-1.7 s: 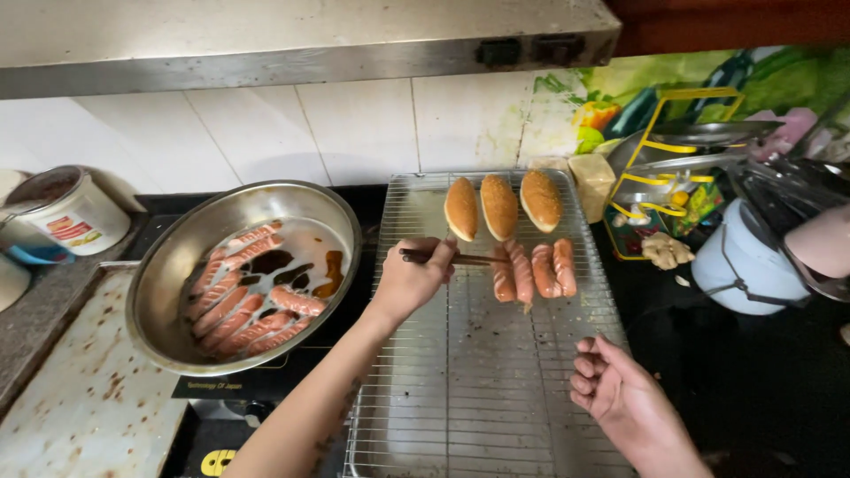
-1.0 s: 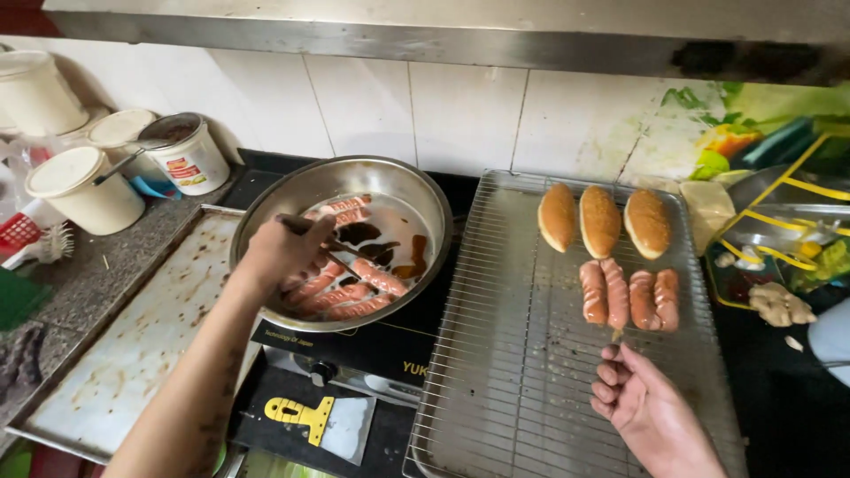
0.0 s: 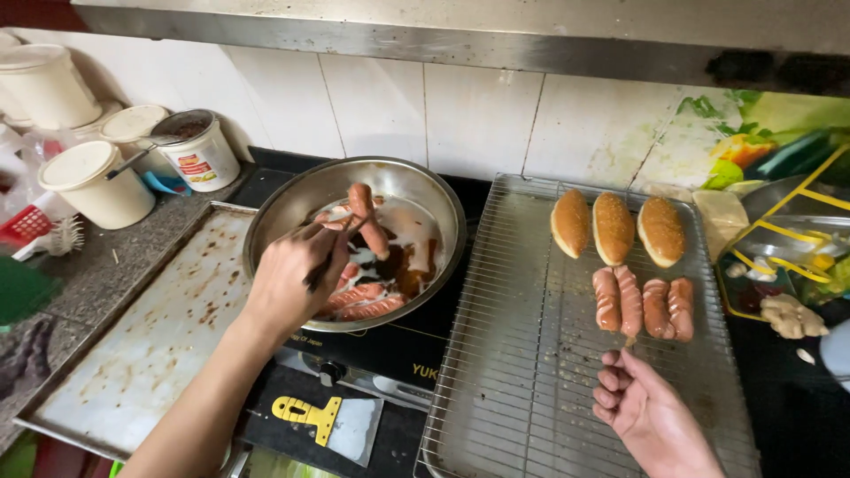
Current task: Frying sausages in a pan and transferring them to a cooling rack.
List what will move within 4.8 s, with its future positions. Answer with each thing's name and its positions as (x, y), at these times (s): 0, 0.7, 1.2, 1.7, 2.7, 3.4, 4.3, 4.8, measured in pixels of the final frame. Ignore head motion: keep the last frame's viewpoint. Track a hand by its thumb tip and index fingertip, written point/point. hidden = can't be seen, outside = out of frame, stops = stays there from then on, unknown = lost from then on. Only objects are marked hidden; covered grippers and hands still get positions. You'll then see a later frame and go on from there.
dark wooden chopsticks: (332, 248) (264, 282) (259, 280) (256, 279) (254, 284) (257, 282) (261, 282) (414, 297)
scored sausage: (368, 220) (285, 235) (279, 234) (276, 234) (272, 242) (282, 235) (282, 239) (471, 240)
left hand: (345, 244)/(334, 254) (269, 289)/(263, 284) (264, 289)/(258, 286) (260, 287)/(252, 289) (256, 291)/(249, 294) (257, 290)/(254, 287) (263, 293)/(260, 292) (419, 287)/(412, 301)
right hand: (625, 358)/(607, 363) (594, 348)/(578, 356) (598, 350)/(581, 358) (596, 339)/(583, 349) (588, 340)/(574, 349) (587, 343)/(574, 352) (592, 346)/(579, 353) (639, 359)/(623, 364)

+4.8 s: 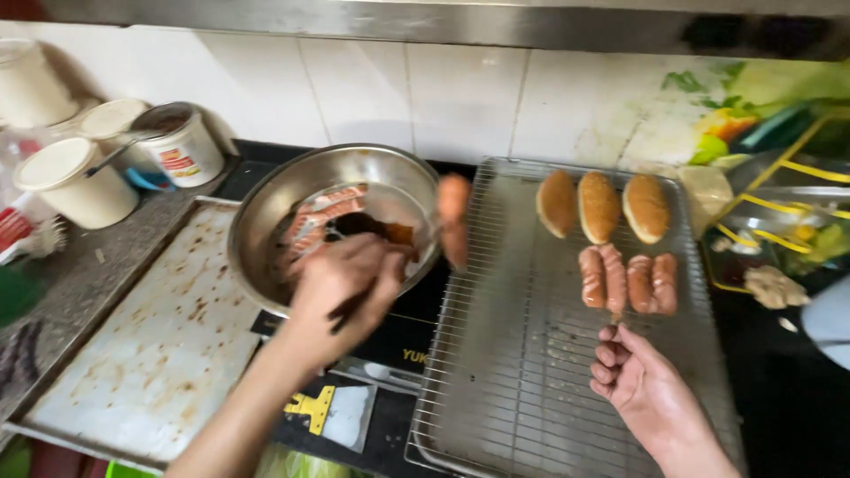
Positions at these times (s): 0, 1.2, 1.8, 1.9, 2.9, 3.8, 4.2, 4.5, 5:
dark wooden chopsticks: (392, 275) (451, 223) (314, 254) (315, 252) (255, 242) (219, 273) (218, 276) (218, 277) (215, 282)
scored sausage: (453, 220) (564, 274) stops
scored sausage: hidden hidden hidden hidden (310, 223) (252, 221) (246, 223) stops
left hand: (396, 265)/(390, 280) (454, 218)/(456, 218) (322, 255)/(309, 270) (323, 255)/(312, 268) (252, 238)/(252, 251) (202, 279)/(215, 274) stops
right hand: (622, 334)/(606, 339) (663, 348)/(644, 354) (594, 332)/(578, 337) (595, 333)/(578, 339) (584, 326)/(569, 334) (574, 317)/(560, 326) (573, 313)/(558, 323) (564, 310)/(551, 318) (555, 302)/(542, 313)

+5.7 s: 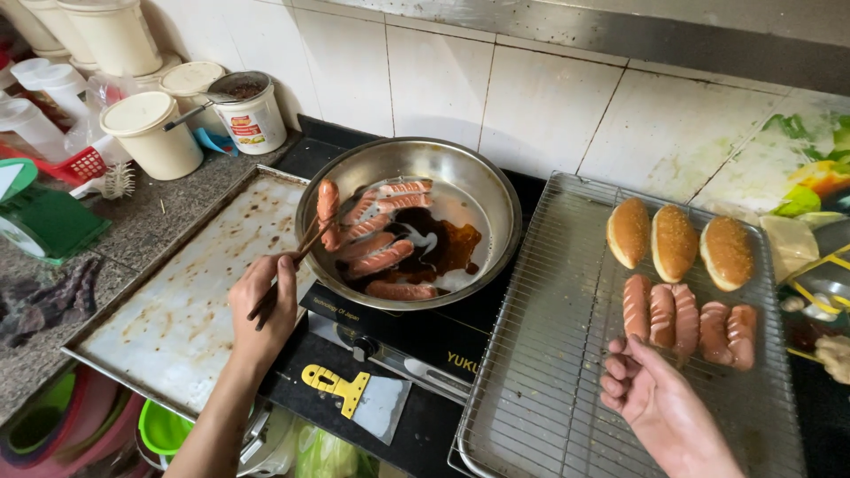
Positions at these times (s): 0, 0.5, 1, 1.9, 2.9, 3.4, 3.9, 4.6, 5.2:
dark wooden chopsticks: (296, 259) (302, 255) (304, 254) (305, 255) (502, 279) (580, 295) (585, 294) (586, 297) (473, 233)
scored sausage: (328, 214) (339, 209) (334, 215) (334, 215) (559, 254) (616, 306) (613, 303) (619, 306) (609, 300)
left hand: (286, 260)/(297, 259) (291, 255)/(302, 255) (296, 257)/(303, 259) (296, 256)/(303, 259) (497, 268)/(508, 283) (575, 279)/(582, 297) (576, 280)/(578, 295) (575, 284)/(586, 298) (474, 226)/(476, 228)
right hand: (629, 343)/(615, 353) (633, 345)/(616, 355) (636, 348)/(620, 356) (633, 352)/(615, 360) (681, 378)/(657, 380) (733, 416)/(706, 417) (734, 410)/(709, 413) (728, 407)/(702, 408) (684, 380)/(663, 382)

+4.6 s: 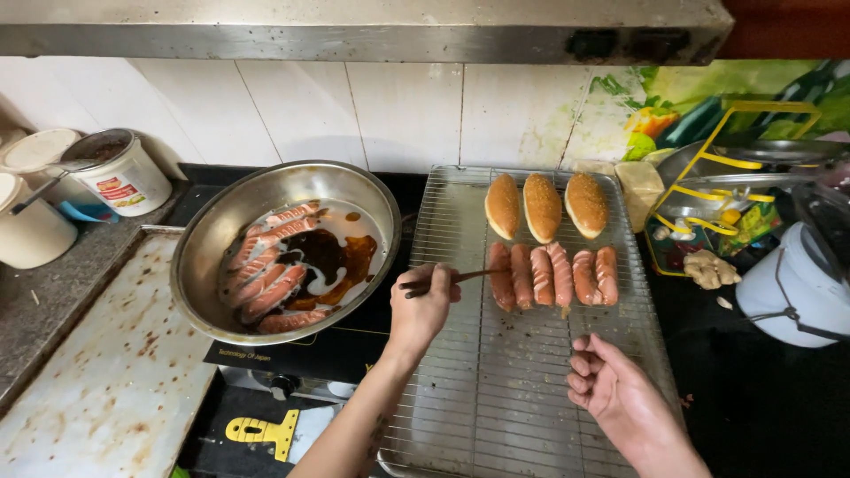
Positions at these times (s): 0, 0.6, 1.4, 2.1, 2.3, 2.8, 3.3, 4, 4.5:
dark wooden chopsticks: (454, 279) (307, 250) (246, 274) (260, 270) (226, 271) (159, 292) (155, 312) stops
scored sausage: (291, 320) (285, 316) (277, 310) (288, 292) (279, 276) (235, 248) (226, 262) (220, 258) (205, 261)
left hand: (441, 269)/(456, 279) (301, 244)/(313, 244) (253, 269)/(243, 285) (262, 263)/(257, 282) (227, 267)/(237, 273) (132, 292)/(160, 287) (128, 312)/(160, 307) (120, 311)/(154, 308) (128, 313)/(152, 305)
right hand: (595, 341)/(577, 348) (558, 328)/(543, 335) (526, 328)/(513, 338) (537, 328)/(521, 336) (532, 325)/(517, 333) (519, 314)/(505, 324) (515, 314)/(503, 324) (512, 308)/(500, 321) (506, 310)/(494, 323)

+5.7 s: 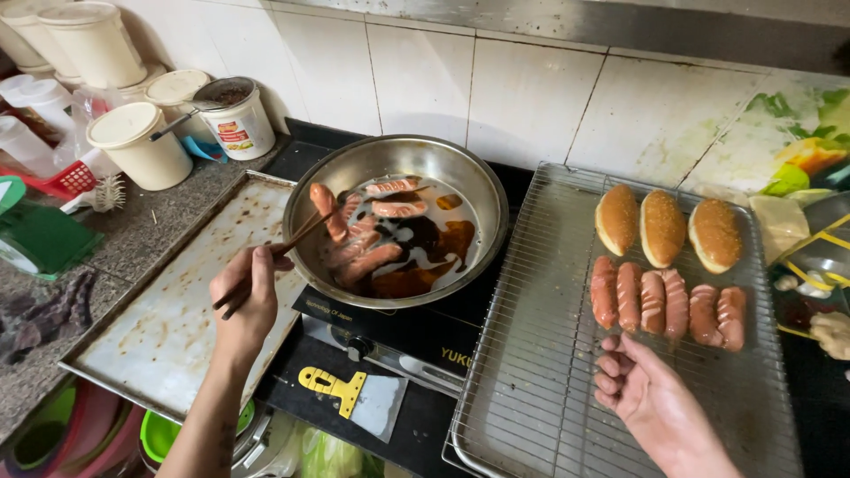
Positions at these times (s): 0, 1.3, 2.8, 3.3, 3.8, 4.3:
dark wooden chopsticks: (282, 252) (352, 257) (481, 213) (371, 246) (372, 234) (304, 215)
scored sausage: (328, 211) (434, 207) (577, 278) stops
scored sausage: (371, 262) (371, 262) hidden (378, 266) (383, 257) (356, 203)
left hand: (263, 248)/(283, 251) (352, 242)/(371, 244) (484, 205)/(491, 206) (378, 242)/(363, 252) (376, 230)/(361, 242) (292, 208)/(299, 215)
right hand: (624, 342)/(609, 348) (646, 361)/(628, 366) (684, 370)/(663, 375) (647, 356)/(629, 362) (662, 367)/(643, 372) (638, 348)/(619, 353)

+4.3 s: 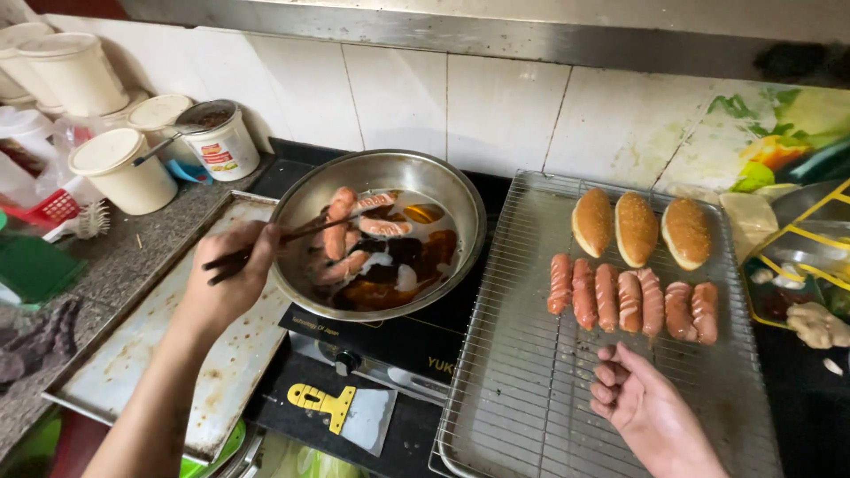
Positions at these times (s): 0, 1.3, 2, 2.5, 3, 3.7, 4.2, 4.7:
dark wooden chopsticks: (284, 239) (263, 268) (263, 273) (264, 272) (263, 270) (267, 274) (273, 273) (416, 262)
scored sausage: (337, 223) (307, 236) (299, 244) (308, 239) (306, 236) (297, 247) (308, 244) (496, 252)
left hand: (271, 233)/(279, 239) (245, 267)/(259, 266) (247, 272)/(259, 275) (249, 271)/(265, 273) (249, 267)/(263, 273) (253, 276)/(260, 289) (257, 275)/(266, 280) (420, 246)/(433, 252)
right hand: (621, 353)/(604, 358) (610, 348)/(593, 354) (608, 346)/(592, 353) (608, 349)/(591, 357) (608, 333)/(592, 343) (608, 281)/(603, 293) (620, 289)/(616, 291) (672, 304)/(666, 307)

